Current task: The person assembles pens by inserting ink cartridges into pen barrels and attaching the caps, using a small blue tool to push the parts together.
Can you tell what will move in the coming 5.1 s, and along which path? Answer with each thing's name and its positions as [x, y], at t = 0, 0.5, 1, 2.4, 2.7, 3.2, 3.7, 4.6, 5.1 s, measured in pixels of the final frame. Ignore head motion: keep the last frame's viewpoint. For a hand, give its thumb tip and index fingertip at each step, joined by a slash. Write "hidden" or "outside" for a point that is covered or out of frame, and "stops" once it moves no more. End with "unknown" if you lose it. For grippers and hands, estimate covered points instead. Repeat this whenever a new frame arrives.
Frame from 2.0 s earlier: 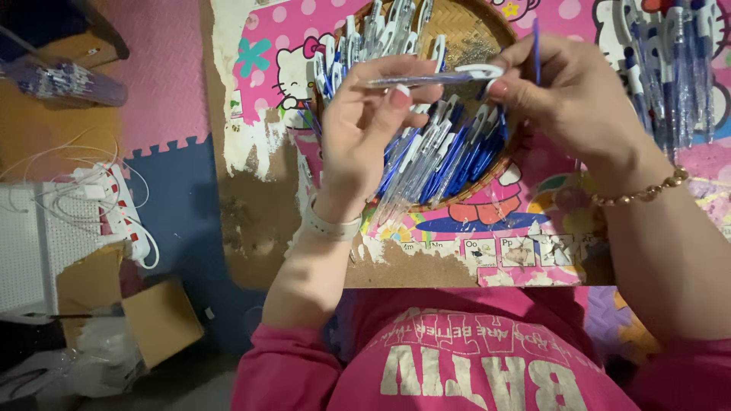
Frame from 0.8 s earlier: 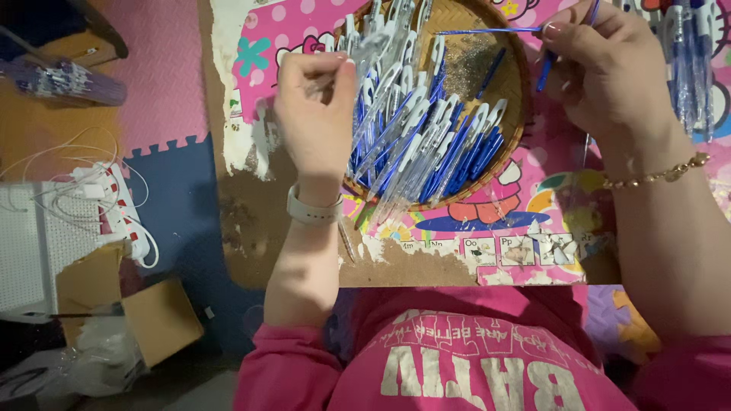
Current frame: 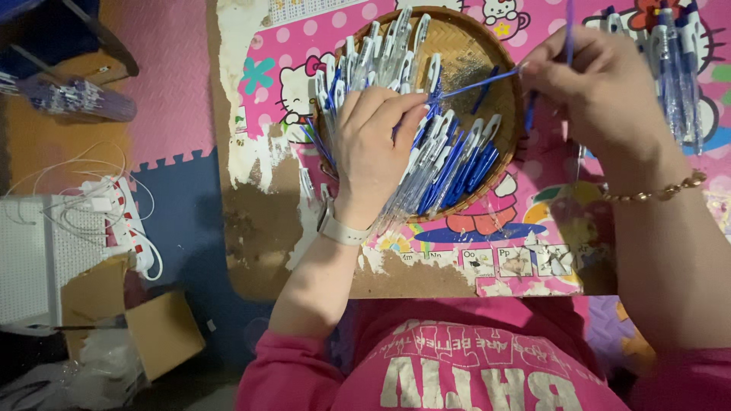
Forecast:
thin blue stick tool: [569, 40] [543, 81] [516, 97] [564, 71] [598, 53] [531, 99] [536, 110] [503, 172] [505, 174]
blue ink refill: [474, 86] [482, 135] hidden hidden hidden hidden hidden hidden hidden
blue pen plunger: [530, 111] [534, 150] hidden hidden hidden hidden hidden hidden hidden
clear pen barrel with white clip: hidden hidden hidden [492, 175] [459, 145] [450, 134] stops
blue pen plunger: hidden hidden hidden [501, 118] [484, 84] [462, 70] [444, 69] [431, 75] [427, 85]
left hand: [422, 104]/[425, 98] [414, 96]/[415, 78] [429, 113]/[433, 98] [491, 180]/[491, 154] [470, 158]/[462, 133] [459, 146]/[455, 120] [456, 147]/[453, 128] [463, 148]/[438, 118] [460, 149]/[434, 130]
right hand: [523, 64]/[527, 74] [502, 119]/[506, 134] [487, 126]/[498, 137] [499, 97]/[514, 109] [569, 56]/[496, 87] [480, 117]/[494, 102] [480, 115]/[496, 106] [471, 137]/[474, 147] [467, 146]/[460, 155]

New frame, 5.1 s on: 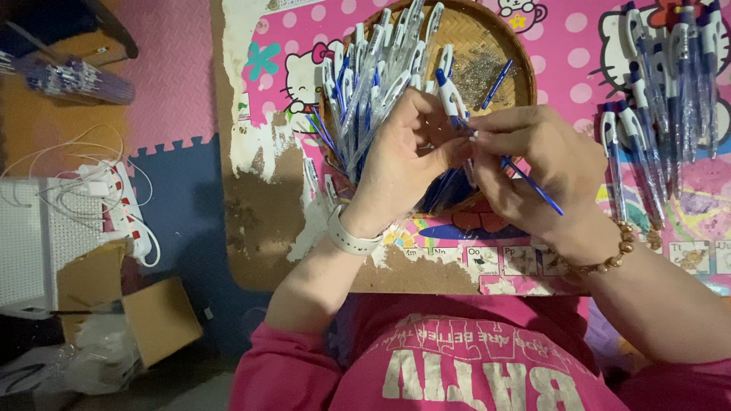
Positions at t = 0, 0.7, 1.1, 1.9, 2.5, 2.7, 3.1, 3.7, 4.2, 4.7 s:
thin blue stick tool: [517, 171] [521, 173] [571, 132] [610, 36] [539, 81] [553, 67] [548, 69] [547, 71] [574, 48] [567, 56]
clear pen barrel with white clip: [461, 131] [462, 134] [462, 132] [463, 149] [448, 131] [439, 87] [434, 82] [401, 75] [356, 52] hidden
blue pen plunger: [441, 76] [433, 79] [453, 55] [539, 73] hidden hidden hidden hidden [507, 97] [503, 100]
blue ink refill: hidden hidden hidden hidden hidden hidden hidden [471, 79] [486, 56] [481, 64]
left hand: [472, 144]/[446, 124] [471, 148]/[441, 134] [471, 148]/[465, 123] [457, 165]/[480, 113] [440, 141]/[461, 114] [406, 100]/[404, 69] [399, 93]/[393, 64] [360, 84]/[352, 50] [335, 66]/[325, 55] [362, 91]/[364, 75]
right hand: [479, 142]/[471, 150] [477, 145]/[472, 156] [556, 108]/[514, 105] [572, 31]/[557, 58] [492, 101]/[485, 104] [507, 84]/[500, 87] [503, 87]/[502, 90] [501, 86]/[499, 96] [529, 60]/[526, 83] [523, 68]/[515, 78]

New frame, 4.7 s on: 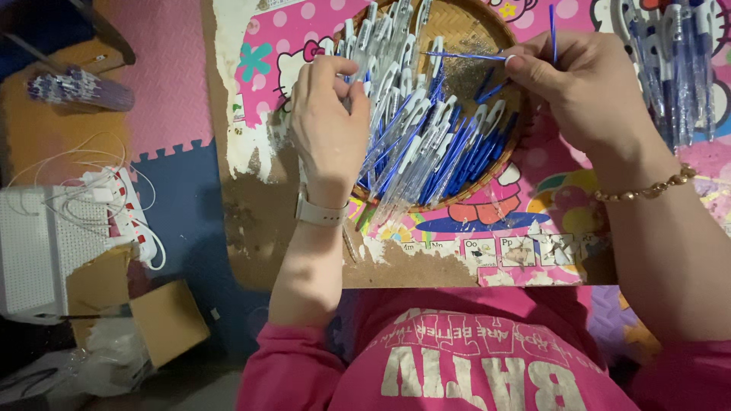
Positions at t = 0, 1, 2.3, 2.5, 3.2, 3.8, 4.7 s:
thin blue stick tool: [554, 43] [561, 73] [605, 58] [590, 61] [562, 63] [528, 121] [513, 152]
blue pen plunger: [492, 91] [516, 136] hidden hidden hidden hidden hidden
blue ink refill: [468, 56] [490, 125] hidden hidden hidden hidden hidden
clear pen barrel with white clip: hidden hidden hidden hidden [480, 138] [452, 113] [454, 115]
blue pen plunger: hidden hidden hidden hidden [482, 73] [425, 49] [419, 63]
left hand: [351, 88]/[352, 72] [420, 82]/[421, 63] [431, 105]/[438, 94] [430, 105]/[442, 94] [478, 161]/[473, 149] [455, 134]/[442, 104] [459, 131]/[440, 110]
right hand: [510, 58]/[504, 68] [532, 107]/[523, 110] [592, 97]/[645, 100] [578, 102]/[607, 97] [512, 68]/[487, 89] [473, 104]/[478, 101] [473, 120]/[456, 135]

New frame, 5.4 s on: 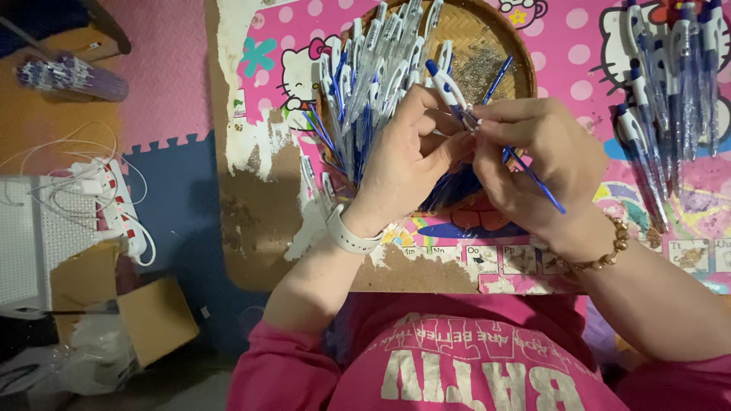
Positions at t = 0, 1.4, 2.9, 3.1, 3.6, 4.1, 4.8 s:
thin blue stick tool: [522, 167] [522, 173] [520, 174] [521, 172] [519, 173] [521, 171] [560, 45]
clear pen barrel with white clip: [466, 119] [467, 119] [465, 123] [465, 123] [464, 125] [463, 125] [477, 147]
blue pen plunger: [432, 67] [431, 75] [414, 93] [415, 94] [415, 94] [413, 90] [512, 82]
left hand: [472, 136]/[452, 117] [477, 140]/[460, 125] [471, 136]/[459, 121] [471, 138]/[458, 119] [471, 138]/[456, 125] [468, 140]/[455, 125] [474, 167]/[487, 104]
right hand: [490, 130]/[477, 149] [488, 129]/[489, 139] [483, 130]/[486, 136] [484, 133]/[485, 138] [479, 139]/[481, 143] [481, 134]/[483, 145] [531, 62]/[499, 76]

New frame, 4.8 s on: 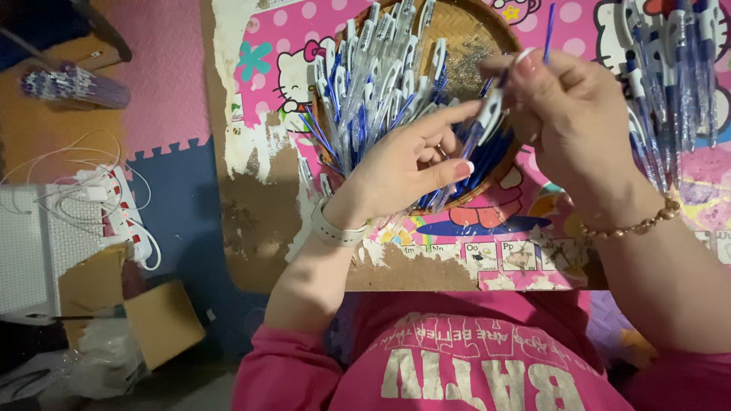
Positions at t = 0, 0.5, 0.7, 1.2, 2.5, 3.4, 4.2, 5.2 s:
thin blue stick tool: [547, 43] [598, 42] [593, 51] [647, 26] [566, 59] [585, 42] [579, 37] hidden
clear pen barrel with white clip: [469, 146] [467, 134] [467, 137] [456, 130] [417, 90] [338, 80] hidden hidden
blue pen plunger: [501, 81] [513, 71] [511, 77] [549, 42] hidden [487, 86] [493, 76] [493, 76]
blue ink refill: hidden hidden hidden hidden hidden [477, 60] [482, 74] hidden
left hand: [467, 166]/[479, 104] [456, 154]/[474, 104] [454, 155]/[475, 107] [449, 151]/[463, 92] [401, 105]/[385, 71] [342, 73]/[336, 78] [429, 95]/[426, 82] [415, 85]/[425, 69]
right hand: [519, 61]/[489, 75] [533, 46]/[509, 61] [519, 63]/[536, 87] outside/[594, 57] [497, 84]/[477, 83] [520, 56]/[525, 77] [524, 66]/[526, 72] [662, 16]/[679, 38]

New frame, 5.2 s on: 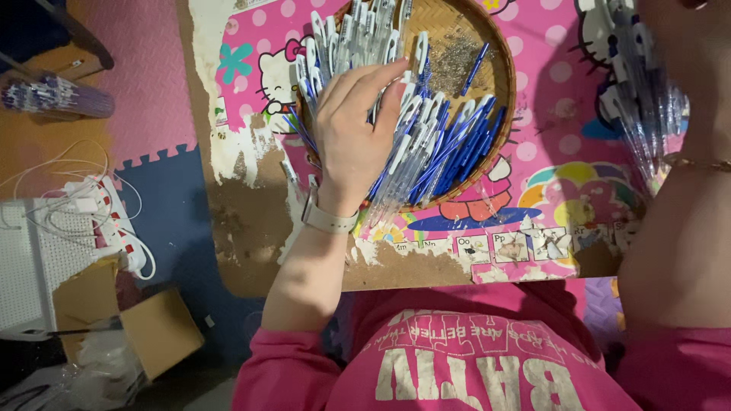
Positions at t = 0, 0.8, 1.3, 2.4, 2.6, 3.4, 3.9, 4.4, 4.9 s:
thin blue stick tool: hidden [592, 41] [572, 65] [501, 143] [497, 144] [504, 140] [523, 116] [554, 56] [581, 27]
clear pen with white clip and blue plunger: hidden [495, 70] [445, 108] [443, 108] [443, 107] [440, 111] [441, 107] [459, 140] [459, 105]
left hand: [395, 81]/[404, 64] [457, 129]/[448, 77] [456, 134]/[432, 74] [458, 131]/[428, 76] [458, 130]/[428, 76] [452, 129]/[431, 75] [449, 126]/[429, 66] [454, 145]/[460, 103] [430, 131]/[453, 90]
right hand: outside/[659, 20] [494, 68]/[499, 71] [587, 39]/[493, 89] [473, 120]/[464, 136] [473, 124]/[463, 138] [463, 115]/[467, 125] [484, 101]/[472, 100] [495, 58]/[498, 77] [536, 19]/[513, 37]

